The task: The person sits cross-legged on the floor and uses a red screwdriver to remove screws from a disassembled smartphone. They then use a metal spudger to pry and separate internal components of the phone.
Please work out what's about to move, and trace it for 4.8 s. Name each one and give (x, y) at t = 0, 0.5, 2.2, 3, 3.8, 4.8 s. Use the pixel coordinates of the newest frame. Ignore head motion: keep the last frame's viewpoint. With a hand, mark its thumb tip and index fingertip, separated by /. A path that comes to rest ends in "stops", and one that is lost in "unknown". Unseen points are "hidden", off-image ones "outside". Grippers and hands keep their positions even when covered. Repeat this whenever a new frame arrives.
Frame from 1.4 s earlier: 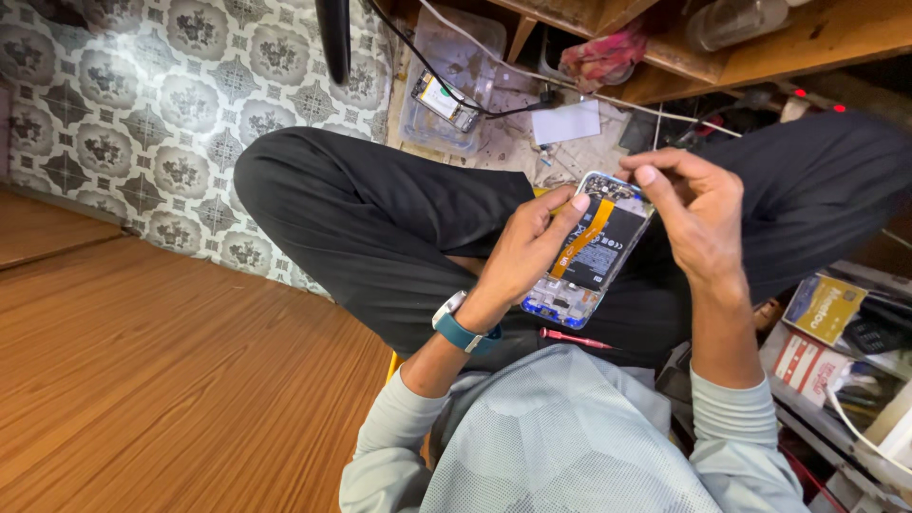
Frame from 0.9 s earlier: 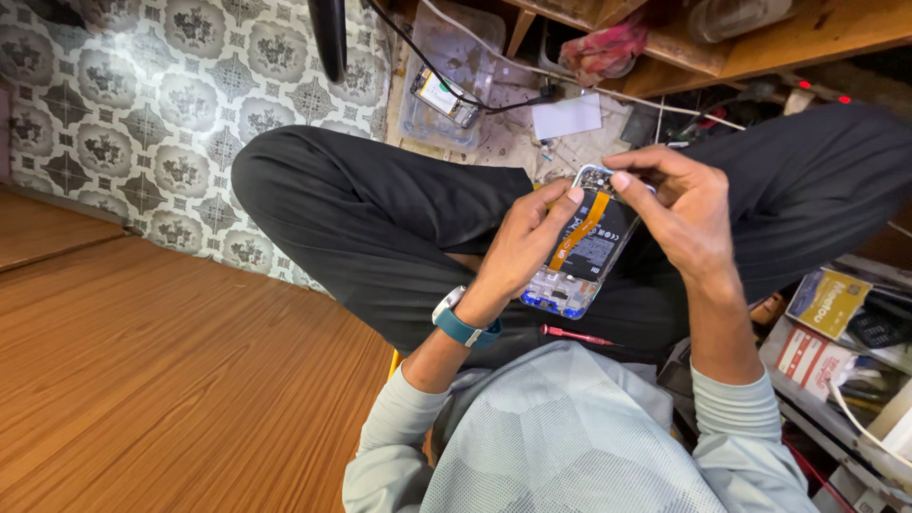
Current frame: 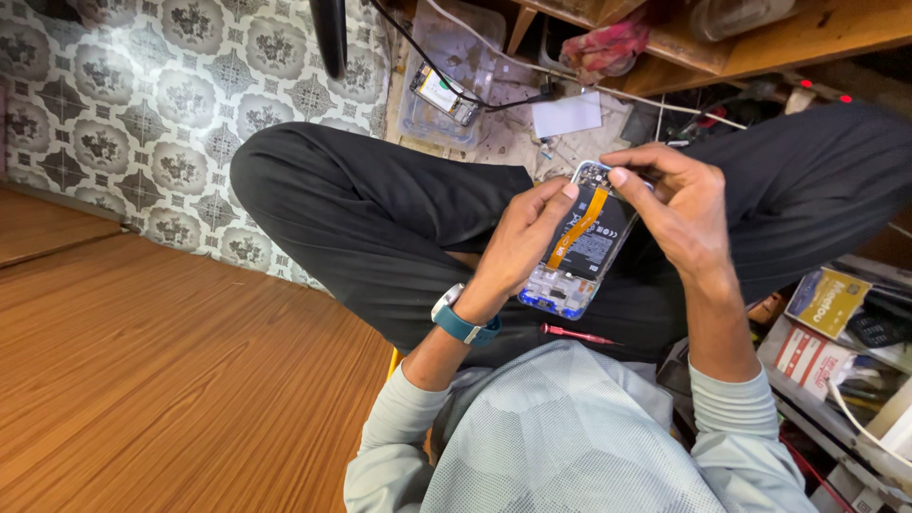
opened smartphone with orange flex cable: (580, 241) (590, 240) (591, 238) (620, 226) (624, 225) (614, 233)
metal tweezers: hidden hidden hidden (599, 303) (597, 287) (726, 293)
left hand: (572, 188)/(591, 202) (575, 187)/(597, 206) (547, 201)/(568, 181) (571, 230)/(565, 194) (565, 203)/(593, 190) (571, 222)/(582, 175)
right hand: (612, 175)/(606, 158) (594, 174)/(600, 159) (774, 147)/(807, 123) (590, 273)/(601, 258) (617, 249)/(616, 245) (651, 281)/(649, 259)

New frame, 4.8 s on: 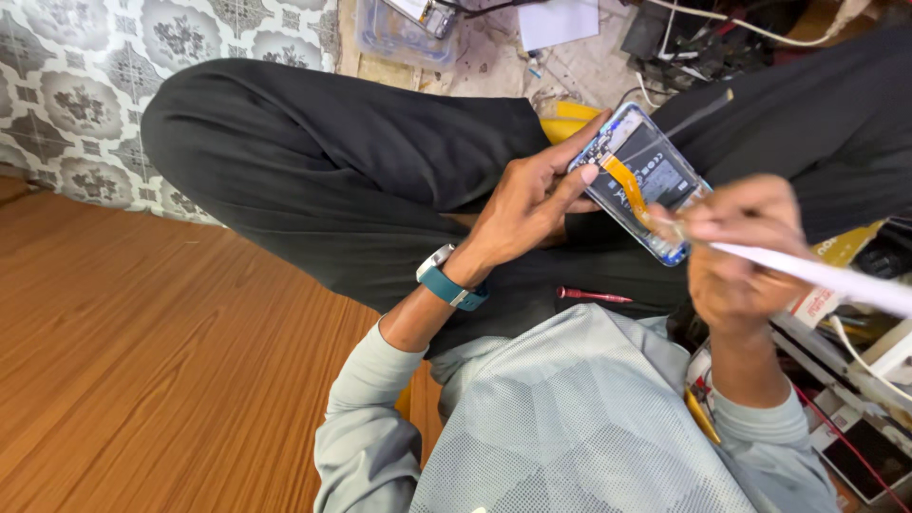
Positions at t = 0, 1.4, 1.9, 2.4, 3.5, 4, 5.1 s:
metal tweezers: (798, 266) (647, 287) (637, 276) (735, 250) (694, 256) (690, 237) (684, 245)
left hand: (594, 172)/(605, 111) (600, 182)/(613, 111) (604, 192)/(605, 111) (604, 188)/(604, 112) (576, 153)/(600, 123) (576, 158)/(604, 130) (587, 168)/(606, 131)
right hand: (703, 250)/(700, 223) (636, 202)/(662, 228) (630, 198)/(649, 223) (675, 224)/(678, 211) (646, 222)/(661, 215) (640, 196)/(654, 193) (634, 204)/(652, 200)

